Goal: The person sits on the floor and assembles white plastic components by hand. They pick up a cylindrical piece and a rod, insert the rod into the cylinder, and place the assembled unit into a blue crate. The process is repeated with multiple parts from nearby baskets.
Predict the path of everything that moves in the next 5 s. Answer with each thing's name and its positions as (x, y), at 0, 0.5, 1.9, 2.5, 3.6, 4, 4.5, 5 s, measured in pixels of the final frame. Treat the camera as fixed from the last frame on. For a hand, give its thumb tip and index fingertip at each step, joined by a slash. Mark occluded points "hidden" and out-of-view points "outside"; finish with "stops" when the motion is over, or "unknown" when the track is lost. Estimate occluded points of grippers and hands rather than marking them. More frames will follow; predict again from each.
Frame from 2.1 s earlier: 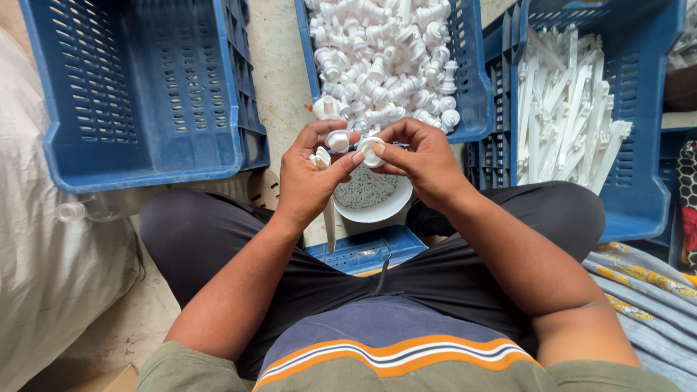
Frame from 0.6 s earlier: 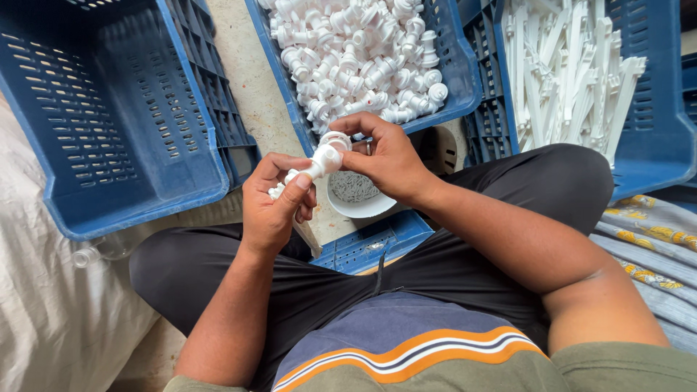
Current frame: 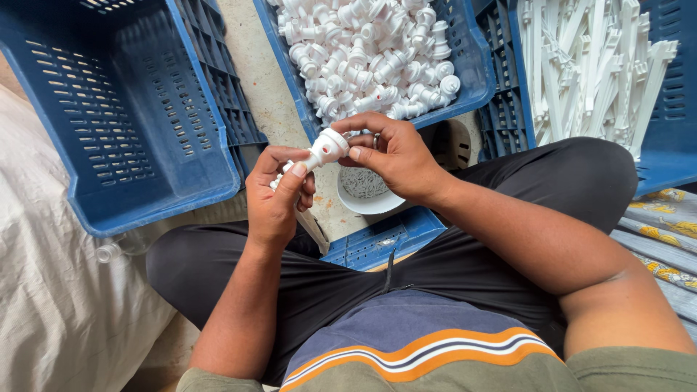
white plastic cylindrical valve piece: (328, 147) (330, 154) (315, 181) (294, 174) (308, 169) (308, 171) hidden hidden
long white plastic rod: (304, 218) (307, 223) (276, 241) (282, 249) (289, 194) (257, 233) hidden hidden
left hand: (302, 167)/(307, 158) (294, 166)/(303, 160) (306, 184)/(322, 160) (307, 186)/(310, 151) (309, 188)/(295, 150) (315, 191)/(297, 157) (291, 172)/(284, 154) outside
right hand: (350, 152)/(333, 128) (352, 164)/(336, 137) (328, 198)/(311, 168) (313, 179)/(301, 175) (329, 173)/(316, 156) (331, 172)/(320, 163) (297, 136)/(290, 112) (165, 154)/(144, 136)

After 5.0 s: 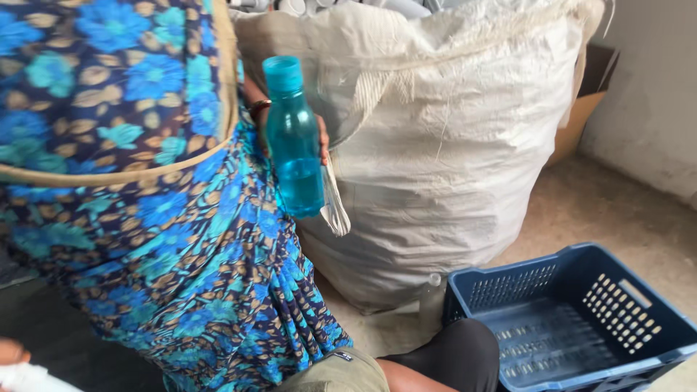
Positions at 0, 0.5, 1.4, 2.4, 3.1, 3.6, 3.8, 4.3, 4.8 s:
long white plastic rod: hidden hidden hidden (495, 335) (489, 328) (484, 364) (482, 379) (515, 371) (492, 353)
left hand: (396, 305)/(408, 298) outside (473, 264)/(480, 254) outside outside (593, 374)/(587, 382) outside outside outside

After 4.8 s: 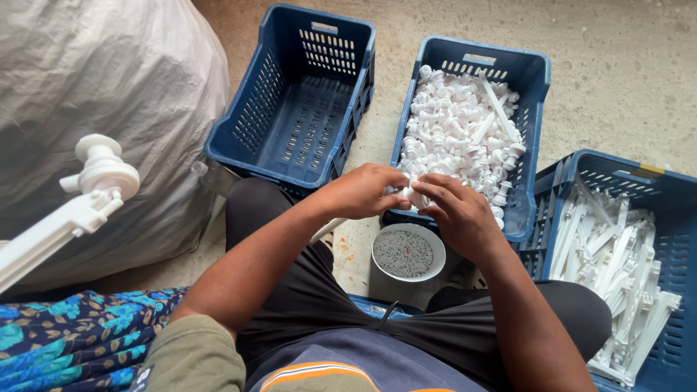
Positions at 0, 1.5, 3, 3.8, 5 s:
white plastic cylindrical valve piece: (417, 194) (430, 180) (448, 175) (441, 182) (437, 183)
long white plastic rod: (335, 222) (348, 198) (412, 177) (343, 190) (340, 190)
left hand: (410, 205)/(407, 188) (426, 193)/(420, 173) (413, 179)/(426, 167) (413, 190)/(421, 176) (412, 193)/(418, 179)
right hand: (424, 211)/(418, 184) (427, 184)/(439, 170) (445, 191)/(454, 163) (443, 196)/(441, 168) (438, 198)/(437, 174)

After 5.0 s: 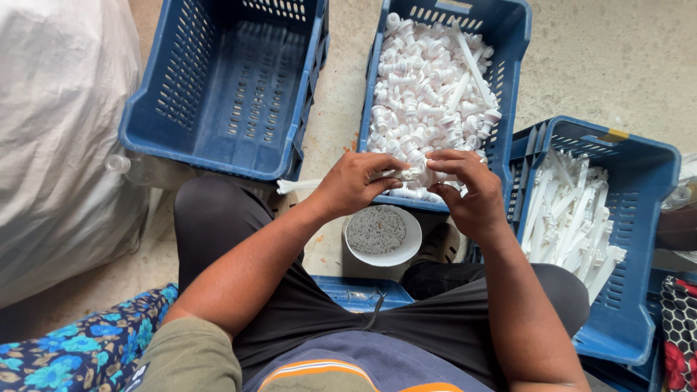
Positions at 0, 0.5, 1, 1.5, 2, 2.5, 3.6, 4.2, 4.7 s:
white plastic cylindrical valve piece: (428, 174) (428, 174) (431, 172) (430, 170) (425, 177) (423, 178) (419, 174) (413, 146) (411, 121)
long white plastic rod: (316, 185) (349, 193) (358, 191) (401, 173) (401, 183) (373, 201) (375, 222) (380, 202) (381, 186)
left hand: (400, 186)/(406, 168) (405, 185)/(406, 166) (410, 183)/(409, 159) (408, 183)/(409, 164) (405, 179)/(409, 177) (403, 175)/(402, 180) (398, 172)/(399, 174) (381, 150)/(384, 149) (377, 130)/(376, 131)
right hand: (429, 189)/(430, 166) (426, 187)/(434, 159) (424, 184)/(434, 160) (425, 184)/(434, 159) (426, 191)/(435, 167) (426, 193)/(431, 168) (424, 196)/(429, 162) (479, 164)/(482, 159) (389, 232)/(383, 219)

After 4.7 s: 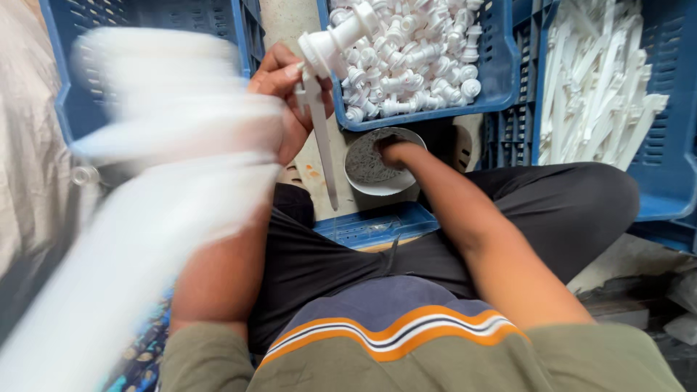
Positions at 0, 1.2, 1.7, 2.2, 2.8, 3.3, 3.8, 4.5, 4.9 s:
white plastic cylindrical valve piece: (335, 39) (311, 36) (322, 45) (326, 36) (330, 38) (391, 109) (417, 118) (421, 121) (413, 124)
long white plastic rod: (322, 139) (314, 149) (321, 153) (316, 131) (327, 139) (381, 205) (390, 210) (389, 208) (386, 214)
small grey pin: hidden hidden (312, 102) (330, 93) (337, 98) (391, 155) (407, 163) (417, 164) (423, 166)
left hand: (293, 67)/(295, 68) (280, 76)/(284, 78) (294, 88)/(295, 87) (306, 93)/(301, 90) (318, 90)/(316, 87) (378, 142)/(375, 144) (392, 154)/(405, 116) (401, 161)/(412, 120) (402, 170)/(409, 127)
right hand: (380, 160)/(371, 147) (357, 133)/(355, 123) (329, 118)/(331, 105) (343, 108)/(347, 97) (343, 102)/(347, 92) (403, 155)/(403, 149) (416, 168)/(421, 162) (423, 167)/(424, 162) (432, 170)/(439, 157)

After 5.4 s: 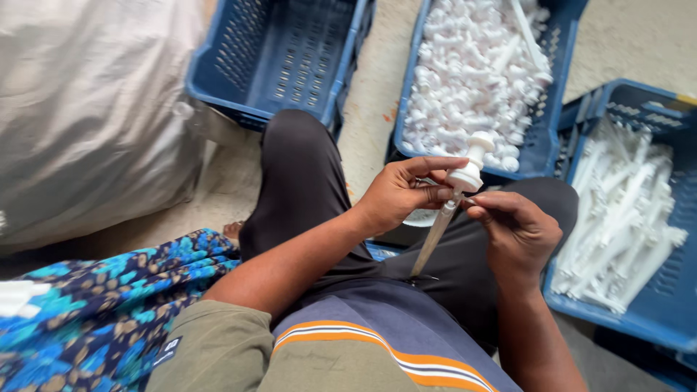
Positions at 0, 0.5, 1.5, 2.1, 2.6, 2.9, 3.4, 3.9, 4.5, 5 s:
white plastic cylindrical valve piece: (472, 163) (430, 155) (411, 151) (441, 190) (578, 281) (574, 303) (577, 309) (571, 299) (568, 295) (576, 292)
long white plastic rod: (435, 235) (409, 235) (396, 212) (403, 269) (506, 360) (504, 354) (503, 364) (511, 356) (513, 349) (481, 341)
small grey pin: (467, 200) hidden hidden hidden (568, 321) (559, 337) (562, 348) hidden hidden hidden
left hand: (447, 194)/(462, 160) (407, 181)/(415, 147) (385, 178)/(395, 146) (415, 216)/(432, 182) (538, 309)/(566, 277) (536, 326)/(566, 300) (532, 330)/(564, 305) (526, 320)/(556, 289) (520, 320)/(553, 290) (509, 309)/(541, 289)
right hand: (470, 204)/(479, 198) (436, 193)/(441, 194) (376, 170)/(383, 170) (449, 229)/(457, 227) (569, 327)/(580, 320) (562, 348)/(573, 341) (564, 359)/(577, 350) (493, 327)/(582, 352) (504, 324)/(585, 346) (493, 343)/(503, 331)

